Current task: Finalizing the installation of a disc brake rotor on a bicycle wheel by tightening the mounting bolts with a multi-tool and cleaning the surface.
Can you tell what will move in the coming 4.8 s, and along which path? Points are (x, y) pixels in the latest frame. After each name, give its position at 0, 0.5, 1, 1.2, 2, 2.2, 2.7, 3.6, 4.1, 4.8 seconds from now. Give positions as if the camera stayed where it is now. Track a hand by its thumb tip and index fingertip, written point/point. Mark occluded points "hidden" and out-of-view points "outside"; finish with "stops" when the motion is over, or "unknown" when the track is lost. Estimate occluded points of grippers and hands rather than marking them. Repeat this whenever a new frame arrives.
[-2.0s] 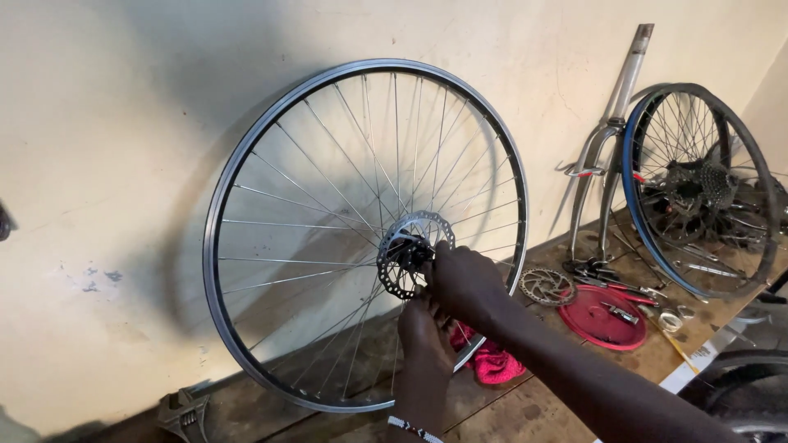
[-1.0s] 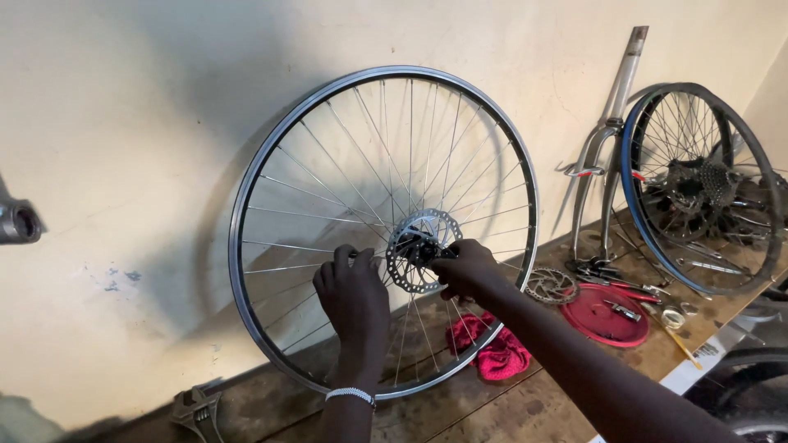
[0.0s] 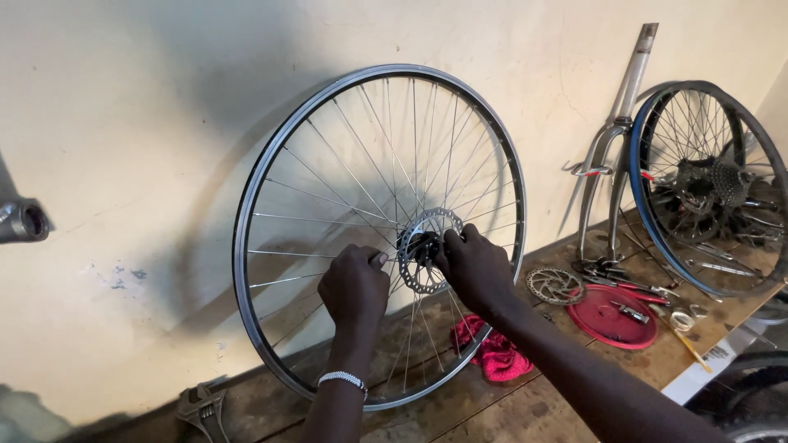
black folding multi-tool: (457, 264) (459, 268) (459, 269) (459, 271) (460, 273) (460, 273) (456, 263) (520, 378) (524, 393) hidden
left hand: (380, 259)/(380, 259) (381, 255)/(381, 255) (381, 255)/(381, 256) (383, 255)/(382, 258) (383, 255)/(382, 258) (384, 253)/(383, 257) (384, 252)/(384, 256) (492, 332)/(492, 327) (519, 370)/(518, 369) (532, 360)/(524, 366)
right hand: (440, 253)/(449, 251) (433, 246)/(442, 254) (435, 248)/(442, 260) (436, 247)/(442, 260) (435, 245)/(442, 261) (437, 244)/(447, 260) (435, 236)/(446, 245) (518, 339)/(520, 345) (539, 357)/(532, 361) (536, 356)/(542, 364)

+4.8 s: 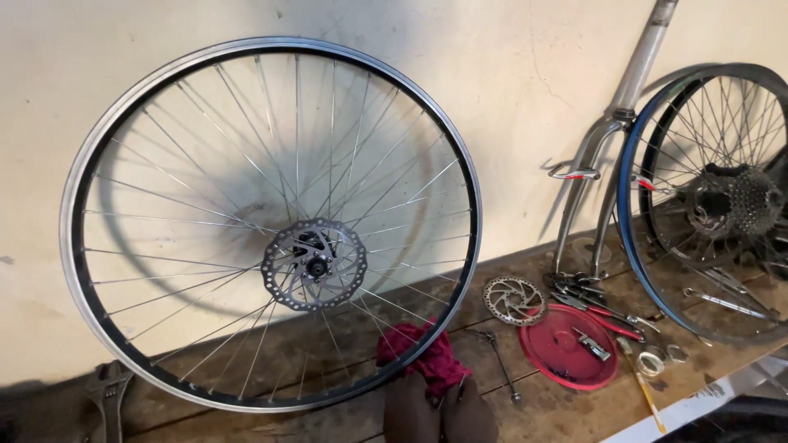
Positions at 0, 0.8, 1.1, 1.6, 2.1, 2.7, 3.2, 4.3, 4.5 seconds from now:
silver-rimmed wheel with disc rotor: (281, 229) (281, 229) (281, 229) (281, 229) (290, 244) (290, 241) stops
pink cloth: (422, 357) (423, 356) (425, 355) (458, 347) (394, 298) (364, 339) (328, 329) (350, 346) (335, 363)
left hand: (436, 393)/(425, 398) (432, 404)/(428, 396) (431, 392)/(423, 388) (282, 301)/(280, 286) (256, 278)/(261, 280) (262, 277)/(262, 273) stops
right hand: (454, 384)/(463, 391) (454, 384)/(462, 395) (457, 380)/(466, 388) (495, 335)/(497, 326) (406, 273)/(425, 262) (302, 262)/(303, 255) (304, 266)/(306, 258) (275, 321)/(262, 298) (276, 287)/(275, 280)

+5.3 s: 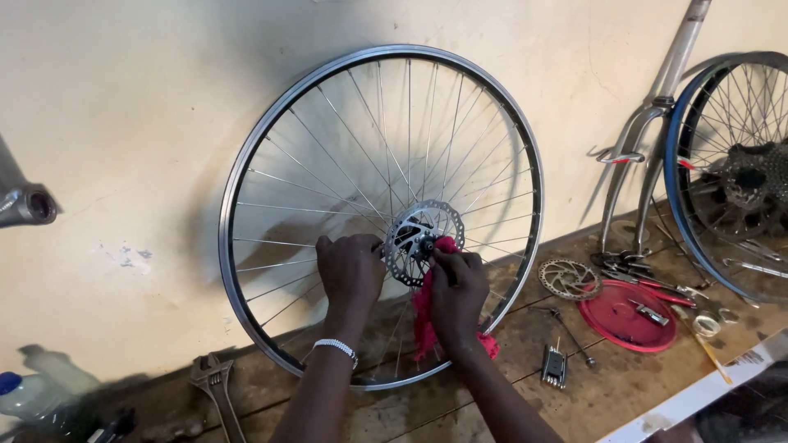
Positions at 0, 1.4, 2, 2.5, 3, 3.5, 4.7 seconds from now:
silver-rimmed wheel with disc rotor: (385, 218) (382, 220) (367, 225) (421, 177) (688, 211) outside outside
pink cloth: (431, 308) (453, 359) (467, 383) stops
left hand: (375, 250)/(379, 248) (365, 253)/(376, 255) (358, 254)/(363, 258) (421, 214)/(424, 235) (712, 292)/(711, 285) outside outside
right hand: (430, 259)/(433, 251) (484, 309)/(483, 309) (449, 343)/(469, 303) (485, 343)/(496, 330) (754, 401)/(706, 388) outside outside

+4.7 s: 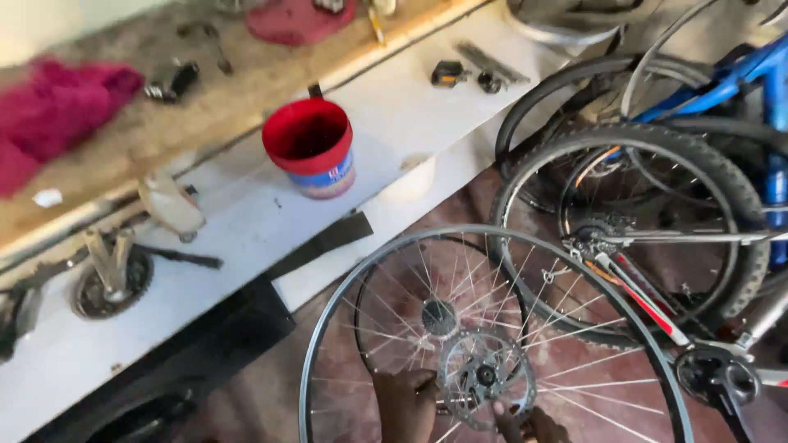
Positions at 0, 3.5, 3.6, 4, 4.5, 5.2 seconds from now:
silver-rimmed wheel with disc rotor: (486, 388) (352, 188) (352, 188) (352, 188) (352, 188) hidden
black wheel with cassette and yellow rim tape: (440, 317) hidden (109, 339) outside hidden hidden
right hand: (498, 405)/(504, 415) (329, 270)/(344, 272) (309, 286)/(304, 303) (170, 264)/(152, 282) unknown

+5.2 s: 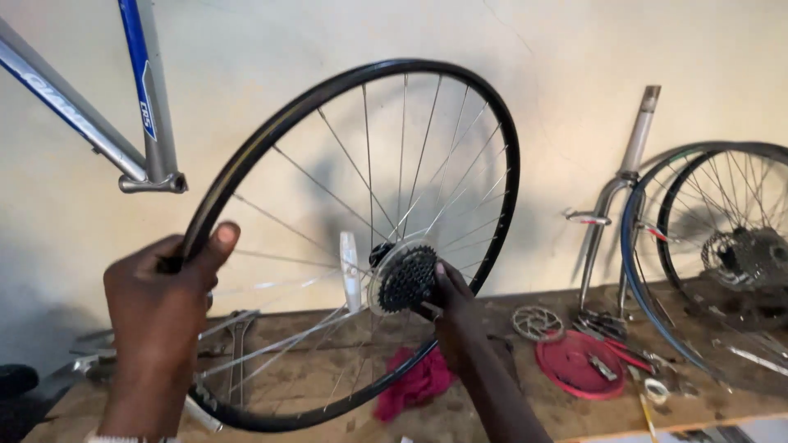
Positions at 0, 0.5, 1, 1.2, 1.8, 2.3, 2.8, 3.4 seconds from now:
black wheel with cassette and yellow rim tape: (366, 252) (362, 263) (379, 279) (378, 292) (363, 283) (337, 259) (345, 252) (354, 209)
right hand: (440, 267)/(426, 257) (400, 247)/(382, 249) (372, 251)/(363, 273) (361, 255)/(349, 284) (451, 201)/(428, 214) (454, 233)/(459, 240) (384, 251)/(409, 263) (385, 193)/(412, 185)

